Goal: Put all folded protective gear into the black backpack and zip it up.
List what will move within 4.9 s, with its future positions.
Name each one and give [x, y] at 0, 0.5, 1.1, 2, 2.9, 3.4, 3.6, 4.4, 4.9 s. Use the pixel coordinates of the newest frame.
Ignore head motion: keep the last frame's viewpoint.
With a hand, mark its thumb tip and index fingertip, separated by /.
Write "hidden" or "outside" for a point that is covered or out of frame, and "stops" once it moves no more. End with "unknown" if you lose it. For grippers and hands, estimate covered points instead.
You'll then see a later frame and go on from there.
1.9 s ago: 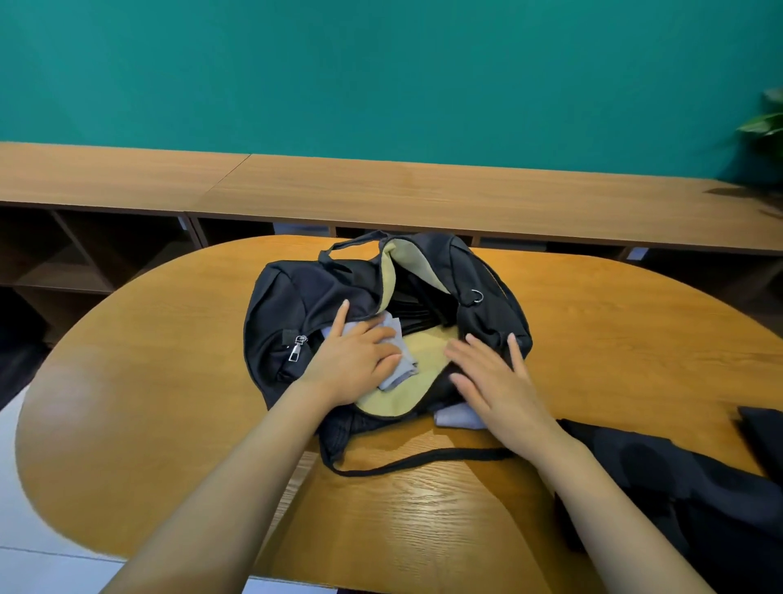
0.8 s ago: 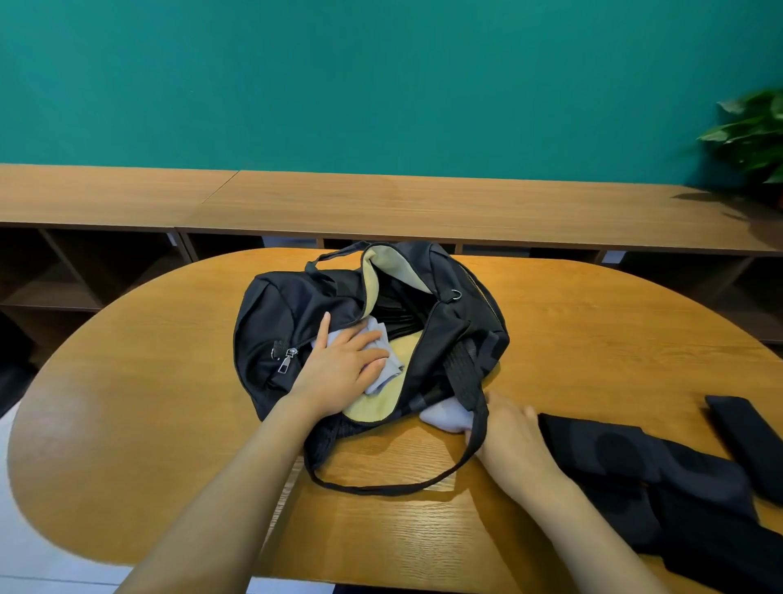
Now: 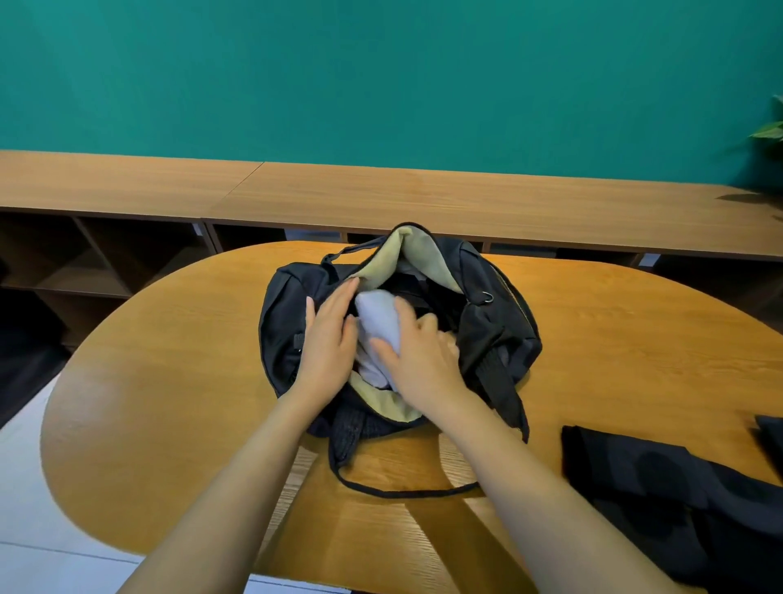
black duffel bag: [399, 333] [399, 333] [393, 340] [393, 340] [393, 340] [393, 340] [393, 340] [388, 337] [376, 342]
folded lavender sleeve: [379, 321] [363, 340] [384, 344] [375, 339] stops
black folded knee pad: [636, 492] [636, 492] [636, 492] [636, 492] [573, 468] [484, 323] [417, 321] [429, 329] [420, 342]
left hand: [345, 313]/[355, 275] [337, 383]/[335, 294] [375, 337]/[386, 305] [404, 364]/[405, 340] [410, 343]/[410, 318] [415, 356]/[406, 326] [406, 355]/[400, 319] [468, 330]/[472, 316] [437, 358]/[438, 345]
right hand: [378, 332]/[396, 299] [358, 343]/[358, 305] [381, 416]/[386, 382] [556, 524]/[553, 432] [547, 455]/[573, 380] [463, 288]/[478, 265] [401, 308]/[416, 290] [481, 347]/[472, 348] [477, 362]/[486, 369]

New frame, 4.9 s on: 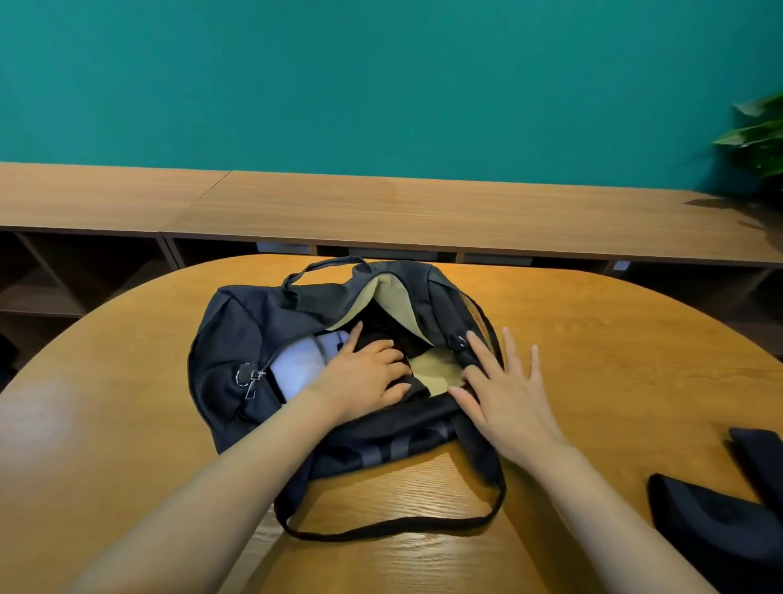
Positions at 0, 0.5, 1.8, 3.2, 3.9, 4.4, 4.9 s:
black duffel bag: [340, 367] [356, 383] [399, 398] stops
black folded knee pad: [389, 364] [407, 377] [440, 394] [440, 394] [440, 394] hidden hidden
black folded knee pad: [722, 536] [722, 536] [722, 536] [599, 491] [481, 365] [494, 398] [501, 388]
left hand: [408, 380]/[410, 365] [428, 382]/[431, 369] [476, 426]/[477, 395] [475, 421]/[482, 399] [455, 432]/[466, 410] [501, 384]/[509, 361] [476, 403]/[485, 374]
right hand: [448, 386]/[460, 390] [481, 427]/[481, 418] [619, 544]/[611, 477] [579, 496]/[613, 434] [464, 380]/[488, 336] [545, 412]/[515, 381] [619, 425]/[620, 382]

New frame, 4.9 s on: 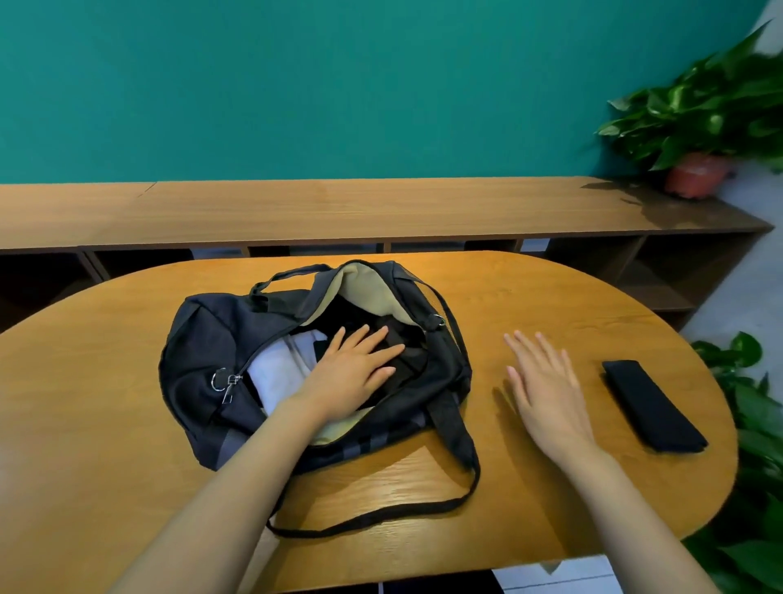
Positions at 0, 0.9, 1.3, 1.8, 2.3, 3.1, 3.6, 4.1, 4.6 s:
black duffel bag: [316, 365] [316, 365] [316, 365] [320, 369] [326, 366] [366, 315] [413, 353] [410, 351] [417, 350]
narrow black folded sleeve: [653, 407] [514, 385] [337, 336] [304, 356] [304, 356] hidden hidden hidden hidden
left hand: [392, 366]/[401, 342] [371, 370]/[380, 344] [347, 371]/[353, 366] [284, 437]/[294, 406] [239, 373]/[239, 369] [228, 255]/[203, 260] [294, 302]/[288, 301] [284, 305]/[283, 296] [264, 308]/[262, 308]
right hand: [508, 367]/[509, 332] [520, 407]/[510, 367] [354, 348]/[352, 309] [418, 366]/[434, 371] [434, 366]/[420, 334] [517, 252]/[512, 247] [470, 316]/[479, 313] [463, 332]/[461, 302] [383, 344]/[378, 332]

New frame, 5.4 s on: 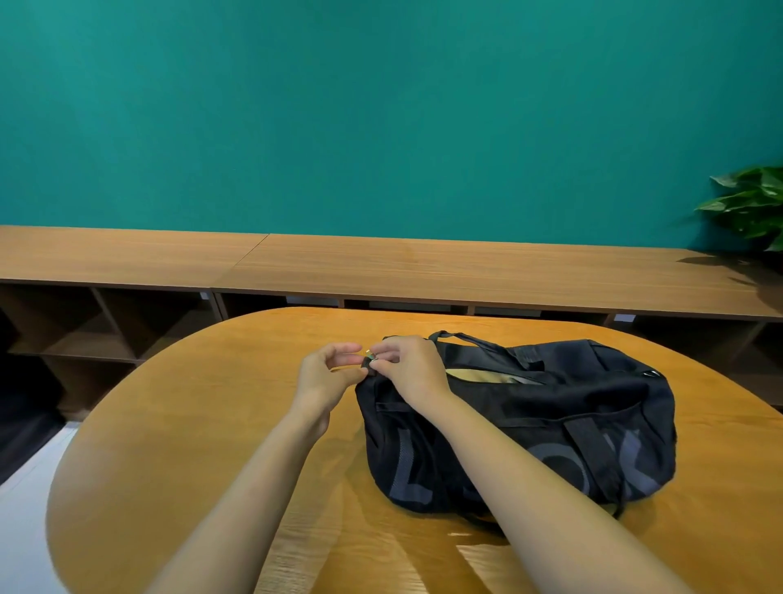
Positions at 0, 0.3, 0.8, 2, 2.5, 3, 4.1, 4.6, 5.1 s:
black duffel bag: [516, 423] [518, 423] [519, 424] [502, 426] [464, 416] [447, 416] [449, 409] [456, 263] [452, 246]
left hand: [363, 374]/[361, 350] [375, 365]/[373, 351] [378, 361]/[370, 344] [451, 387]/[444, 384] [401, 355]/[395, 359] [387, 358]/[374, 364] [375, 338]/[377, 339] [406, 205]/[405, 204] [428, 249]/[422, 230]
right hand: [370, 360]/[370, 345] [381, 359]/[386, 324] [391, 352]/[393, 353] [488, 402]/[501, 397] [557, 366]/[557, 374] [594, 385]/[590, 396] [544, 353]/[547, 357] [524, 217]/[518, 217] [483, 262]/[492, 242]

